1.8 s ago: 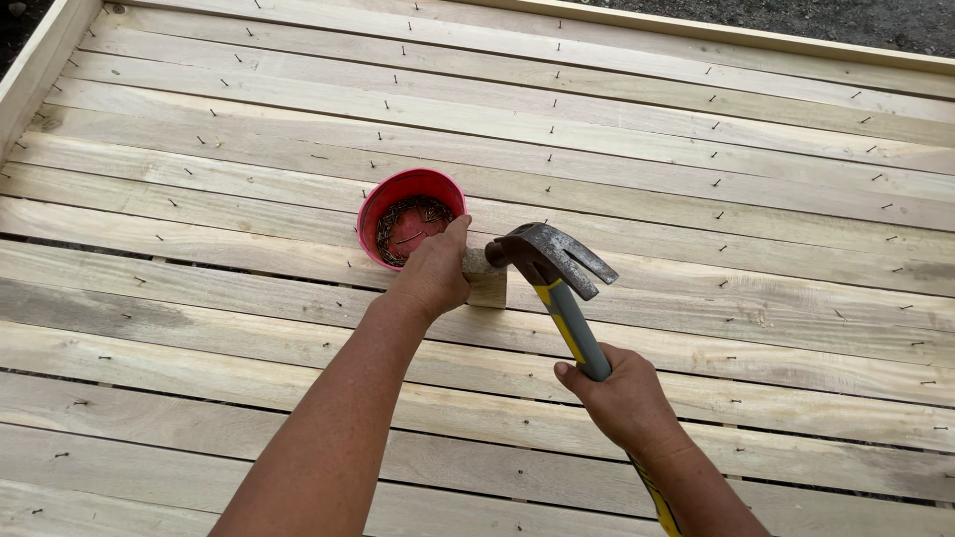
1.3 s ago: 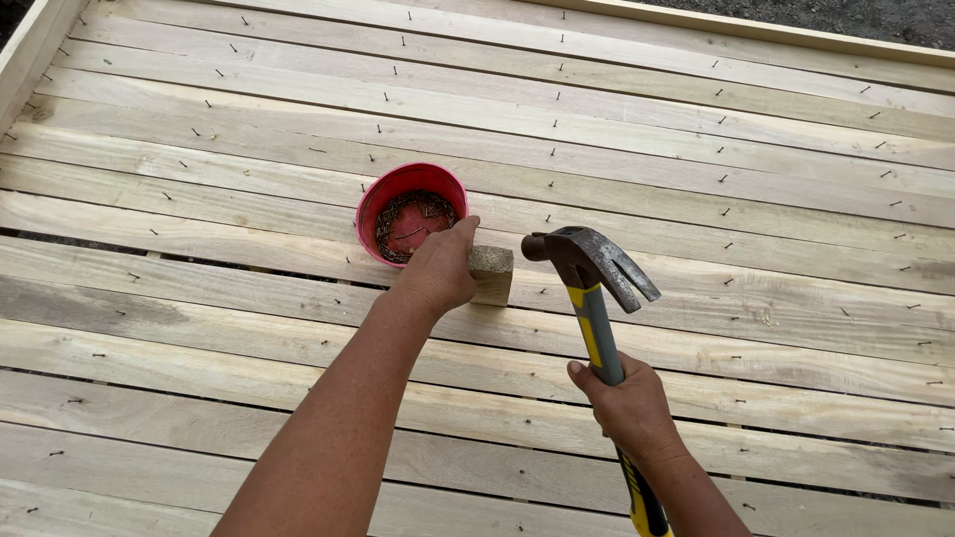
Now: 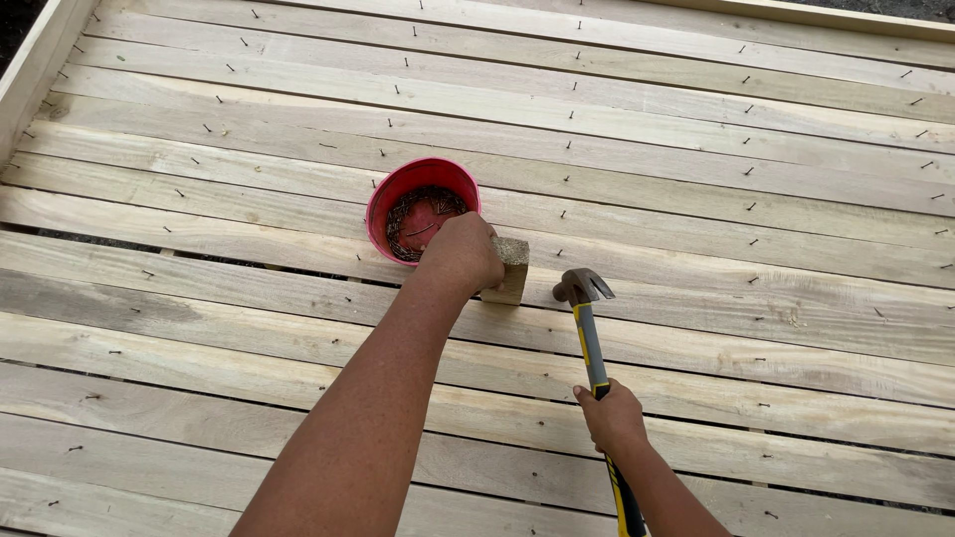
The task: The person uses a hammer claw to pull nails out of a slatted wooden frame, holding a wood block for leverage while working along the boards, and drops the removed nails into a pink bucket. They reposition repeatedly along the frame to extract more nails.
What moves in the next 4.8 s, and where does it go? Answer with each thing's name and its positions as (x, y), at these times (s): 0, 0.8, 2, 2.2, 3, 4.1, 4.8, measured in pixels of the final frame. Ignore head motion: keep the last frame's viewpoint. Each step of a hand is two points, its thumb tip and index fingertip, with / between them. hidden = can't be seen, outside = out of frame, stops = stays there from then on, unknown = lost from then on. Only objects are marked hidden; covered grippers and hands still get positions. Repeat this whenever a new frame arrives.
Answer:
claw hammer with yellow, grey and black handle: (597, 373) (600, 369) (626, 309) (642, 292) (654, 316) (615, 337) (612, 306)
wood block: (506, 270) (510, 273) (521, 288) (579, 223) (506, 242) (553, 224) (583, 188)
left hand: (497, 288)/(492, 249) (501, 291)/(497, 247) (508, 309)/(508, 275) (559, 239)/(563, 206) (507, 258)/(497, 237) (530, 227)/(528, 214) (566, 201)/(557, 185)
right hand: (574, 387)/(592, 399) (578, 380)/(592, 399) (594, 312)/(614, 336) (608, 292)/(625, 317) (620, 316)/(642, 352) (594, 332)/(607, 360) (600, 304)/(614, 318)

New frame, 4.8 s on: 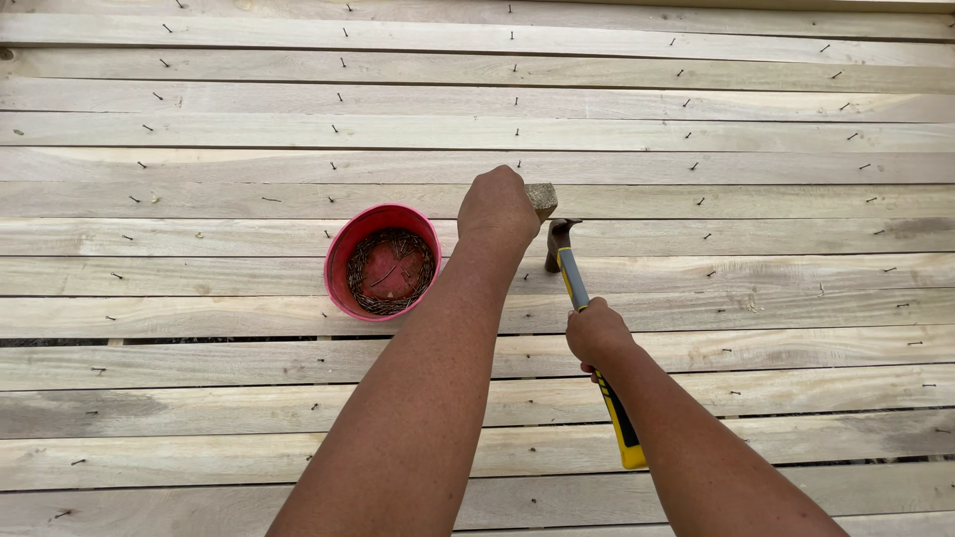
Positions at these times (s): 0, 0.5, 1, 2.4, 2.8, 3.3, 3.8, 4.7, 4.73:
claw hammer with yellow, grey and black handle: (583, 310) (583, 302) (576, 290) (568, 286) (569, 280) (580, 288) (574, 300) (591, 291) (593, 294)
wood block: (539, 204) (547, 209) (534, 214) (514, 215) (513, 212) (516, 212) (545, 227) (493, 231) (496, 231)
left hand: (524, 220)/(513, 204) (534, 221)/(527, 212) (517, 230)/(516, 220) (528, 227)/(498, 217) (523, 225)/(495, 214) (519, 229)/(502, 216) (550, 241)/(531, 231) (484, 244)/(483, 217) (485, 243)/(484, 215)
right hand: (572, 311)/(587, 321) (573, 309)/(592, 313) (583, 306)/(588, 312) (576, 300)/(580, 313) (576, 291)/(584, 292) (592, 301)/(592, 307) (588, 318)/(588, 326) (589, 301)/(606, 315) (589, 301)/(608, 315)

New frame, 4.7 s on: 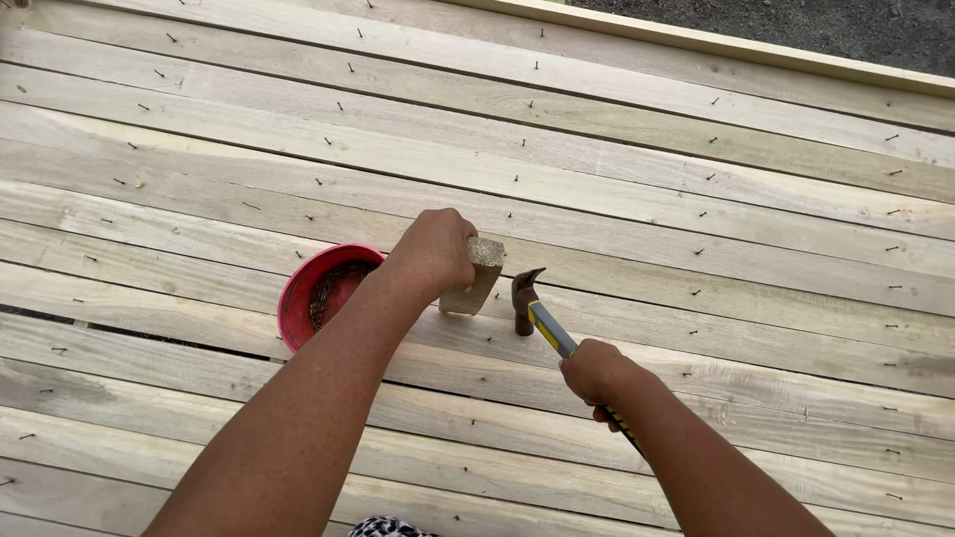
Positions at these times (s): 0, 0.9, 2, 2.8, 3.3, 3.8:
claw hammer with yellow, grey and black handle: (570, 352) (584, 356) (584, 368) (584, 370) (585, 373) (582, 379)
wood block: (476, 276) (444, 289) (445, 287) (446, 282) (444, 283) (454, 293)
left hand: (461, 288)/(468, 255) (433, 299)/(439, 252) (430, 298)/(434, 250) (432, 291)/(434, 241) (430, 293)/(432, 244) (434, 307)/(450, 261)
right hand: (563, 360)/(580, 376) (575, 373)/(599, 382) (570, 383)/(595, 392) (566, 381)/(594, 391) (567, 385)/(593, 390) (575, 393)/(584, 388)

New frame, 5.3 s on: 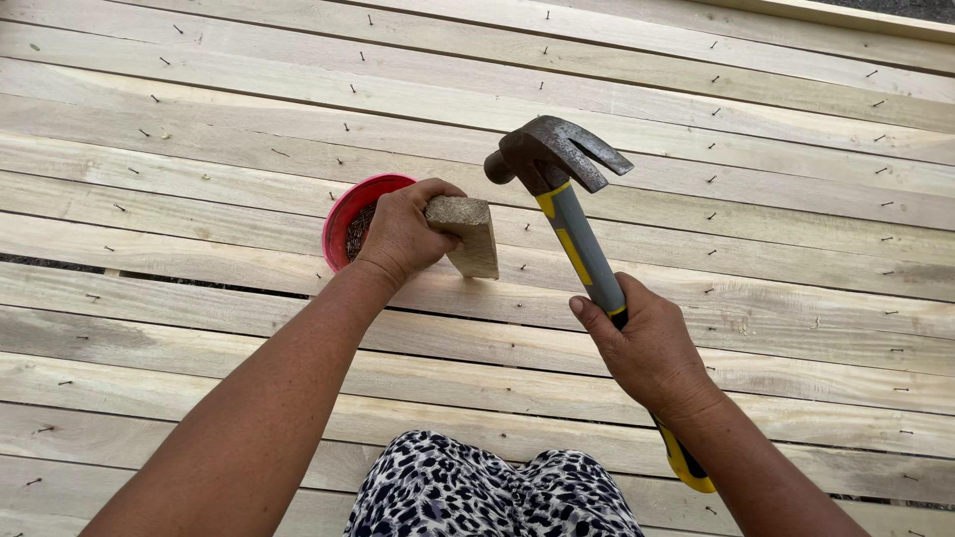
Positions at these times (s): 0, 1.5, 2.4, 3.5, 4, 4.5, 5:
claw hammer with yellow, grey and black handle: (600, 283) (593, 221) (590, 211) (577, 221) (561, 229) (563, 246) (574, 240)
wood block: (469, 236) (510, 115) (518, 32) (512, 24) outside outside outside
left hand: (462, 247)/(462, 194) (509, 128)/(497, 102) (514, 40)/(508, 0) (514, 30)/outside outside outside outside
right hand: (576, 304)/(592, 316) (580, 205)/(589, 223) (577, 206)/(592, 219) (565, 230)/(576, 247) (549, 245)/(561, 258) (553, 263)/(563, 273) (561, 252)/(574, 266)

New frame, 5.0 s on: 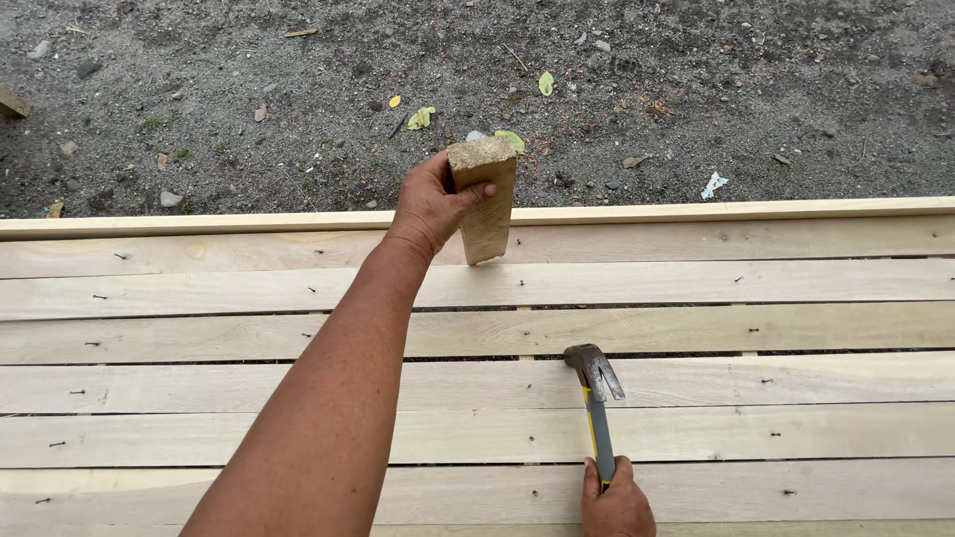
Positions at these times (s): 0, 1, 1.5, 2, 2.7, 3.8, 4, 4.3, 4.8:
claw hammer with yellow, grey and black handle: (601, 445) (628, 334) (601, 344) (594, 357) (600, 371) (620, 385) stops
wood block: (485, 200) (511, 209) (511, 211) (431, 361) (433, 369) (433, 369) (433, 369) (433, 369) (435, 386)
left hand: (496, 193)/(480, 162) (522, 214)/(512, 183) (526, 210)/(510, 169) (510, 353)/(512, 319) (472, 315)/(461, 259) (501, 301)/(473, 256) (502, 303)/(475, 259) (499, 308)/(474, 263) (484, 302)/(451, 266)
right hand: (589, 463)/(608, 474) (607, 313)/(615, 337) (585, 341)/(604, 358) (581, 351)/(601, 366) (583, 362)/(598, 373) (545, 282)/(557, 293) (543, 279)/(555, 292) (542, 282)/(556, 293) (510, 351)/(553, 330)

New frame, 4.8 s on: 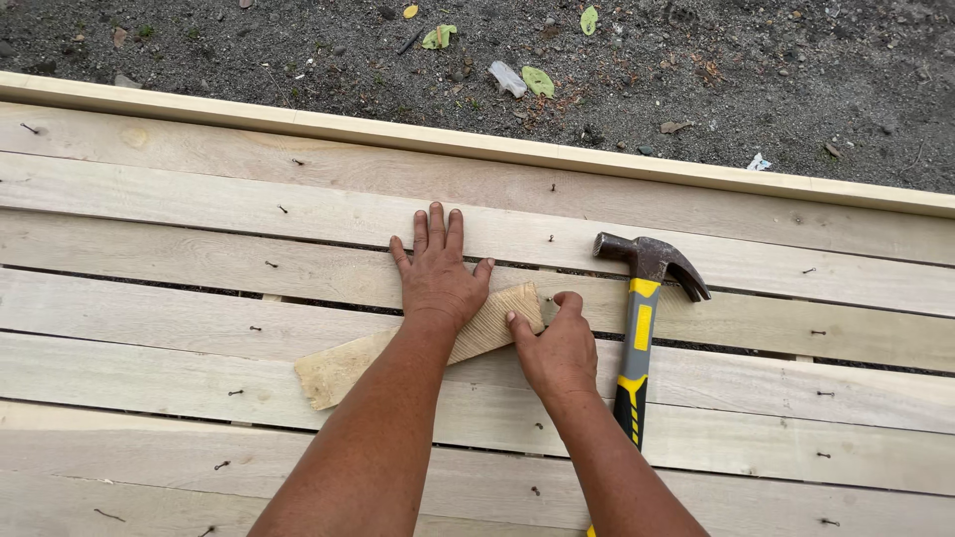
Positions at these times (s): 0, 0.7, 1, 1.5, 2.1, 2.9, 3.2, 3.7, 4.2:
claw hammer with yellow, grey and black handle: (634, 367) (626, 364) (621, 359) (619, 360) (621, 344) (639, 355) (636, 353) (623, 344) (617, 339)
wood block: (421, 345) (484, 224) (410, 94) (415, 105) (469, 92) (603, 84) (612, 88) (530, 71) (447, 94)
left hand: (488, 257)/(455, 211) (469, 276)/(455, 224) (463, 108)/(359, 52) (468, 111)/(366, 76) (510, 115)/(431, 51) (611, 153)/(573, 54) (613, 165)/(576, 65) (553, 115)/(490, 43) (488, 89)/(409, 48)
right hand: (510, 317)/(561, 300) (592, 387)/(640, 378) (588, 388)/(630, 377) (584, 391)/(628, 374) (601, 332)/(630, 336) (619, 339)/(661, 331) (614, 345)/(655, 337) (598, 354)/(645, 338) (589, 349)/(631, 334)

